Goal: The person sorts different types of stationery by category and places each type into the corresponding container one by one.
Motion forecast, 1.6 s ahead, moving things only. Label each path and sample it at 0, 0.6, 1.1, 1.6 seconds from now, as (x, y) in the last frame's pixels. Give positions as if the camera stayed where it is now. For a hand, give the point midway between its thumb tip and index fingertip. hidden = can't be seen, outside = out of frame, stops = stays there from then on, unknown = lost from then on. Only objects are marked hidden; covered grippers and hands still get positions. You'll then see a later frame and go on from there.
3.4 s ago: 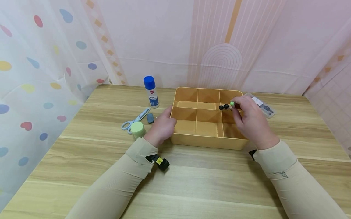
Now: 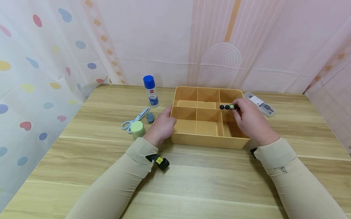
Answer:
right hand: (224, 109) (223, 109) (224, 106) (229, 102)

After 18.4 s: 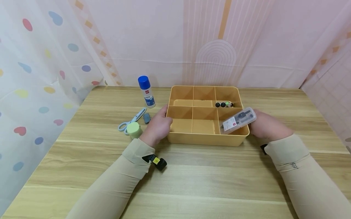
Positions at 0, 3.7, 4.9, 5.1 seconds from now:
green scissors: hidden (247, 106) (260, 84) (253, 86)

